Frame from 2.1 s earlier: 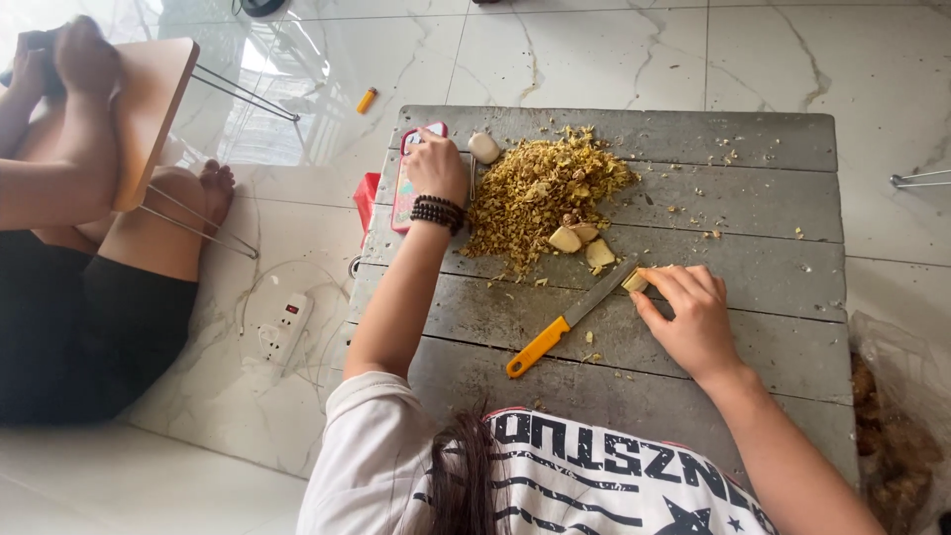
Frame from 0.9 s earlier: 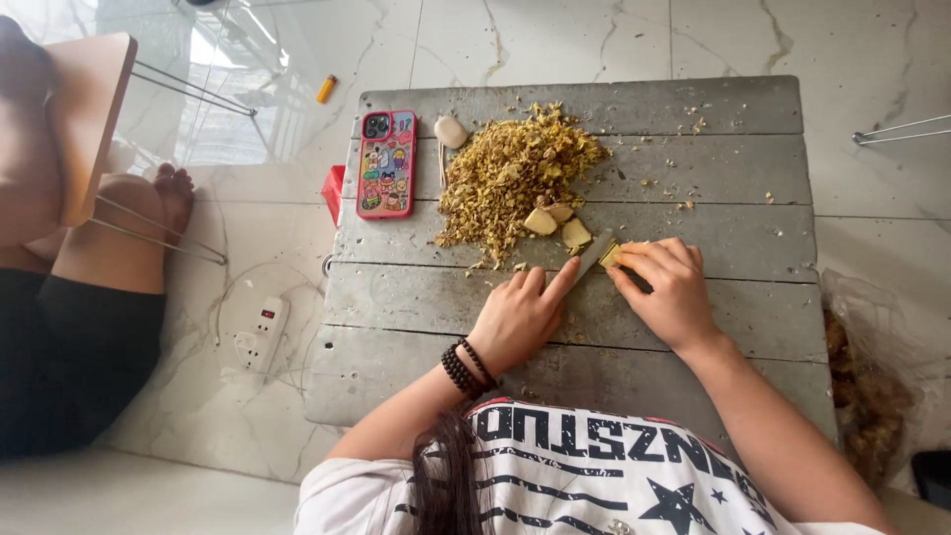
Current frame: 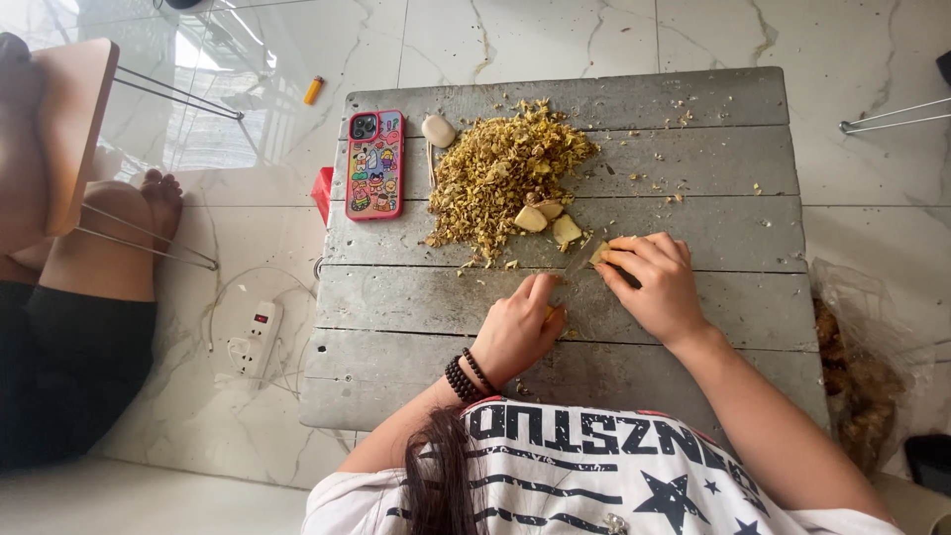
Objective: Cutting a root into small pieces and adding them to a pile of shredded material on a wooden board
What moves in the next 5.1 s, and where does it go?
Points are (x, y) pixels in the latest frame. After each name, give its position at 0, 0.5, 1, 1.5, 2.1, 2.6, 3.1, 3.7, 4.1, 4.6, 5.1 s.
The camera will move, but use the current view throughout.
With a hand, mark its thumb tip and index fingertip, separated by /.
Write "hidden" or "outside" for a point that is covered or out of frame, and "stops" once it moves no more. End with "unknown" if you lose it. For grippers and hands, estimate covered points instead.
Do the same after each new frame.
knife with orange handle: (565, 293) (565, 285) (567, 281) (567, 283) (576, 277) (574, 276) (570, 277) (571, 280) (578, 275) stops
left hand: (558, 314)/(554, 279) (553, 310)/(552, 290) (542, 318)/(572, 265) (536, 319)/(572, 274) (547, 310)/(582, 263) stops

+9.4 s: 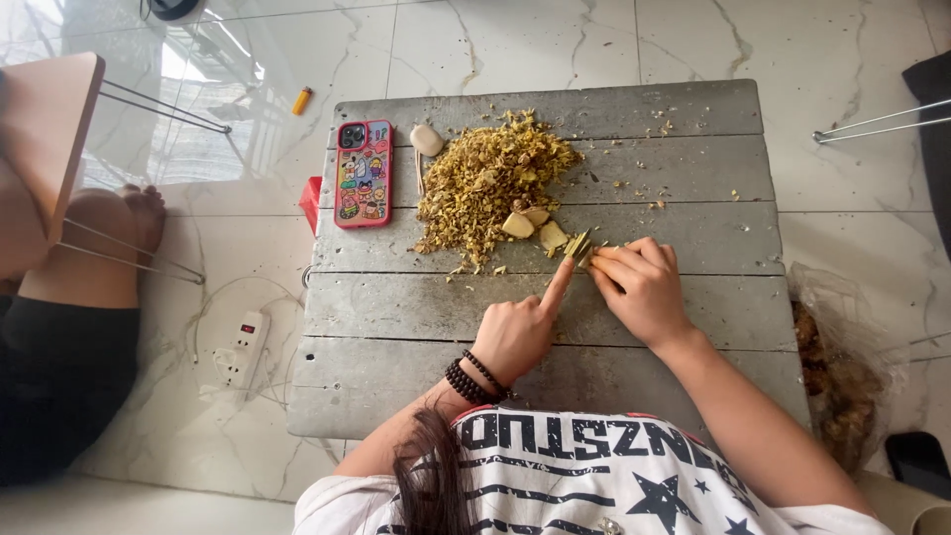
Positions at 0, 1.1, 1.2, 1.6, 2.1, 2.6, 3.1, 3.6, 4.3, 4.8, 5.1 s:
left hand: (543, 315)/(564, 258) (547, 312)/(578, 262) (552, 310)/(581, 261) (552, 308)/(577, 261) (540, 320)/(568, 266) (540, 318)/(572, 268) (550, 312)/(578, 262) (542, 314)/(570, 265) (541, 300)/(576, 259) (536, 293)/(536, 256) (535, 295)/(540, 257)
right hand: (593, 265)/(589, 261) (594, 262)/(594, 262) (594, 263)/(594, 263) (593, 263)/(594, 261) (592, 263)/(592, 261) (594, 261)/(596, 262) (595, 264)/(596, 264) (592, 263)/(594, 263) (607, 259)/(604, 238) (595, 263)/(602, 249) (597, 253)/(598, 250)

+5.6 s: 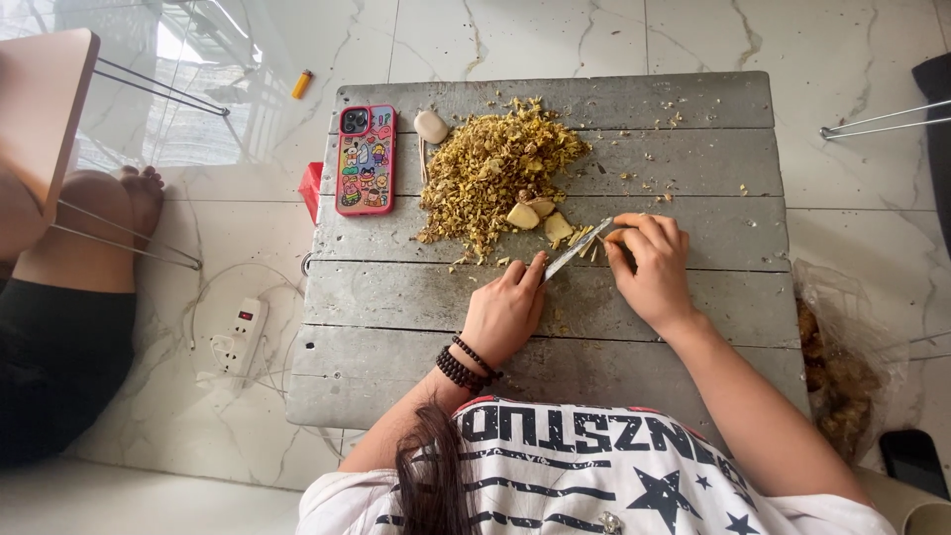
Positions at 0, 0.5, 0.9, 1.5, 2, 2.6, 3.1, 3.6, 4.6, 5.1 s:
knife with orange handle: (556, 267) (552, 264) (553, 265) (552, 265) (552, 265) (548, 267) (556, 260) (567, 254) stops
left hand: (539, 290)/(544, 253) (538, 289)/(541, 250) (539, 289)/(541, 252) (538, 289)/(541, 251) (539, 291)/(541, 252) (533, 308)/(545, 243) (541, 310)/(554, 251) (549, 305)/(565, 246) stops
right hand: (606, 245)/(608, 243) (602, 251)/(602, 250) (599, 253)/(600, 242) (593, 255)/(590, 247) (584, 255)/(591, 249) (599, 264)/(598, 241) (609, 260)/(602, 248) (603, 257)/(600, 249) stops

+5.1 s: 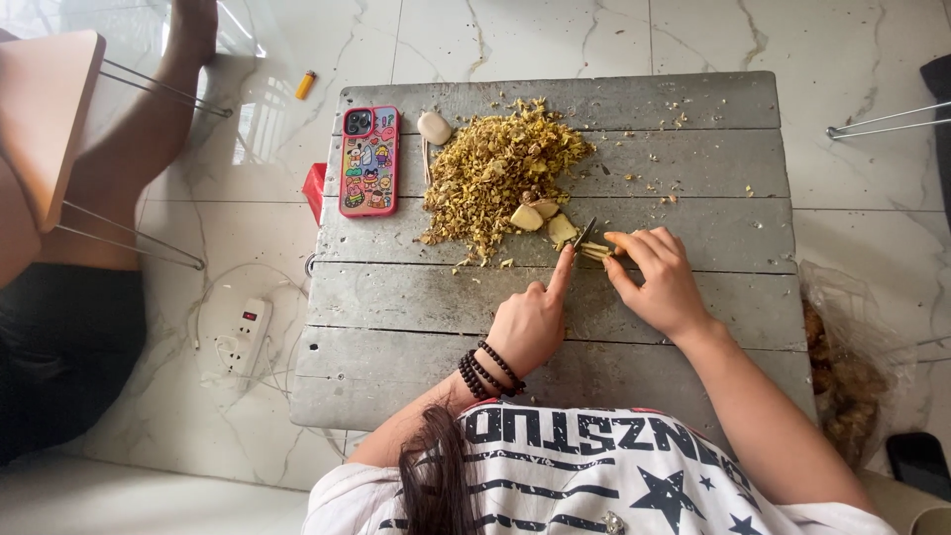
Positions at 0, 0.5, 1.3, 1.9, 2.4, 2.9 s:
knife with orange handle: (571, 251) (566, 253) (574, 253) (561, 253) (583, 231) (581, 219)
left hand: (550, 311)/(567, 246) (545, 312)/(561, 246) (549, 314)/(569, 247) (543, 301)/(555, 237) (572, 256)/(559, 246) (567, 246)/(563, 237)

